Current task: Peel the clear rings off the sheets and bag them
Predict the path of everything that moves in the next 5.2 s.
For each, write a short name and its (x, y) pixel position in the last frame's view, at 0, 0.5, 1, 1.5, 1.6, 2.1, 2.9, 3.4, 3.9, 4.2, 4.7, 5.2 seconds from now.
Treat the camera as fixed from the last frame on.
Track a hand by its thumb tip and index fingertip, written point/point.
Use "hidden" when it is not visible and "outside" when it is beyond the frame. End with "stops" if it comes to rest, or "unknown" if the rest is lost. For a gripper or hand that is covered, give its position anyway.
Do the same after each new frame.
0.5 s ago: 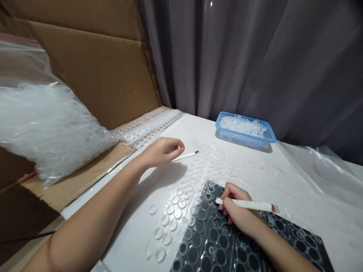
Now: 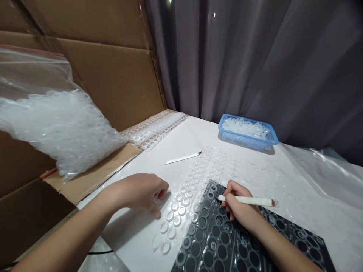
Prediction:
white craft knife with red end: (248, 200) (248, 208) (250, 196) (246, 200) (244, 200) (247, 192) (247, 196) (242, 193) (243, 179) (243, 180) (239, 178) (241, 177)
handful of clear rings: hidden hidden hidden hidden hidden hidden hidden (204, 169) hidden hidden hidden (197, 153)
left hand: (156, 214)/(157, 202) (193, 155)/(186, 156) (204, 186)/(204, 183) (207, 197)/(210, 197) (208, 197)/(210, 199) (205, 165)/(195, 168) (209, 188)/(213, 192) (208, 171)/(209, 176) (212, 163)/(209, 171) (215, 168)/(213, 173) (216, 175)/(212, 177) (212, 151)/(207, 159)
right hand: (224, 197)/(225, 198) (231, 184)/(221, 177) (219, 182)/(228, 195) (217, 185)/(225, 198) (217, 186)/(225, 199) (219, 179)/(224, 192) (223, 178)/(226, 191) (218, 181)/(223, 191) (223, 169)/(226, 181) (223, 170)/(228, 182) (222, 170)/(226, 180) (222, 170)/(225, 179)

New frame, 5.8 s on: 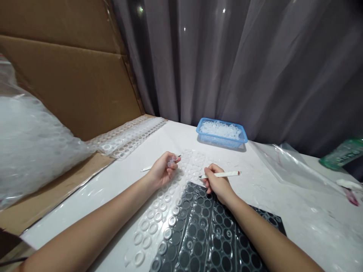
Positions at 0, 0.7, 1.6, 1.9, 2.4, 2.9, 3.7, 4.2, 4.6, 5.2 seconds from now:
white craft knife with red end: (221, 175) (220, 174) (216, 168) (214, 170) (219, 168) (217, 168) (217, 166) (218, 167) (218, 168) (215, 164)
handful of clear rings: (171, 163) (170, 162) hidden hidden hidden hidden hidden (190, 163) (188, 159) (186, 152)
left hand: (176, 157)/(174, 158) (174, 153)/(169, 156) (198, 175)/(193, 177) (194, 177)/(192, 179) (186, 153)/(185, 163) (198, 173)/(194, 176) (198, 168)/(197, 172) (192, 167)/(197, 168) (195, 169)/(198, 169) (194, 151)/(191, 156)
right hand: (204, 167)/(206, 174) (203, 169)/(207, 176) (202, 173)/(206, 172) (203, 174)/(206, 174) (204, 169)/(208, 170) (203, 170)/(207, 170) (203, 164)/(207, 167) (202, 164)/(207, 168) (202, 164)/(207, 168) (202, 166)/(205, 165)

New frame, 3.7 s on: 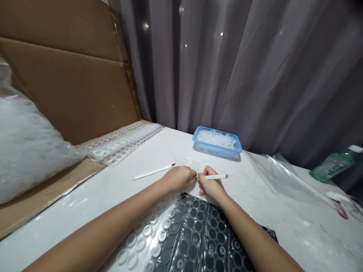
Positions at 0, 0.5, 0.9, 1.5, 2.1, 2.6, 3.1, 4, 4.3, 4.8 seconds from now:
white craft knife with red end: (213, 177) (214, 178) (214, 179) (211, 174) (214, 170) (216, 173) (214, 172) (217, 169) (215, 169) (215, 165)
handful of clear rings: hidden (186, 173) (184, 168) (182, 161) (187, 156) (187, 160) (189, 160) (188, 160) (188, 157) (187, 152)
left hand: (193, 178)/(192, 182) (188, 177)/(193, 178) (191, 179)/(194, 179) (191, 160)/(187, 166) (193, 152)/(190, 157) (192, 154)/(187, 159) (196, 161)/(198, 163) (194, 158)/(191, 164) (195, 168)/(197, 166) (194, 154)/(194, 157)
right hand: (198, 174)/(203, 177) (198, 174)/(203, 178) (198, 175)/(203, 179) (197, 177)/(201, 175) (201, 169)/(205, 170) (200, 163)/(202, 169) (200, 168)/(204, 174) (202, 164)/(206, 170) (200, 165)/(204, 169) (201, 163)/(205, 167)

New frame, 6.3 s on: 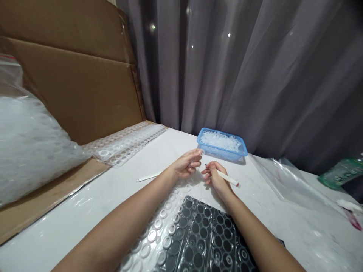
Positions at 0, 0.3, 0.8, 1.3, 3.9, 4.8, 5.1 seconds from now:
white craft knife with red end: (223, 176) (220, 178) (213, 180) (207, 178) (226, 171) (211, 173) (216, 174)
handful of clear rings: (200, 154) (203, 157) (202, 152) (213, 132) hidden hidden hidden
left hand: (203, 152)/(198, 156) (205, 155)/(202, 158) (205, 150)/(201, 153) (218, 134)/(214, 134) unknown
right hand: (210, 160)/(207, 166) (205, 163)/(209, 166) (199, 170)/(204, 170) (197, 169)/(199, 170) (212, 162)/(211, 160) (205, 170)/(206, 173) (206, 171)/(208, 172)

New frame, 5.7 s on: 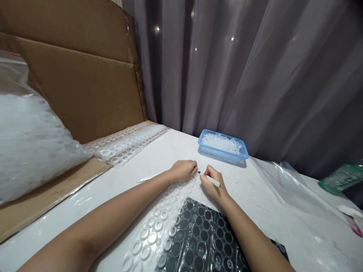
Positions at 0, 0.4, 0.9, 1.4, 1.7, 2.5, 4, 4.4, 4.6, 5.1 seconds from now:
white craft knife with red end: (210, 180) (215, 181) (215, 182) (217, 183) (215, 184) (216, 183) (210, 189) (213, 188) (212, 190) (209, 193)
left hand: (197, 168)/(195, 171) (191, 153)/(188, 161) (198, 173)/(194, 177) (194, 154)/(192, 163) (197, 178)/(197, 180) (187, 170)/(186, 173) (194, 186)/(192, 189) (191, 184)/(184, 191) (193, 197)/(190, 196) (191, 197)/(192, 197)
right hand: (204, 176)/(207, 179) (206, 176)/(208, 179) (205, 179)/(209, 180) (206, 179)/(209, 182) (205, 182)/(208, 183) (206, 184)/(207, 186) (200, 191)/(204, 193) (201, 192)/(204, 194) (199, 194)/(202, 196) (197, 196)/(201, 199)

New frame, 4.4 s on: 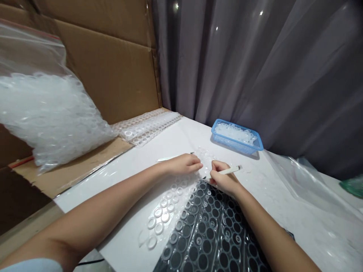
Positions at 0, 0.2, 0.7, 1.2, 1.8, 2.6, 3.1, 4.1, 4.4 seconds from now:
white craft knife with red end: (224, 172) (223, 173) (220, 175) (222, 176) (220, 178) (219, 182) (218, 184) (242, 207) (235, 207)
left hand: (203, 166)/(196, 171) (204, 177)/(201, 177) (202, 178)/(203, 178) (200, 174)/(190, 176) (198, 188)/(196, 185) (197, 187)/(194, 188) (193, 194)/(191, 196) (189, 198)/(195, 195) (192, 198)/(191, 197)
right hand: (212, 174)/(215, 175) (210, 176)/(213, 177) (208, 177)/(212, 179) (208, 179)/(212, 181) (207, 180)/(211, 182) (205, 186)/(209, 188) (205, 188)/(208, 189) (214, 189)/(214, 194) (210, 190)/(210, 190)

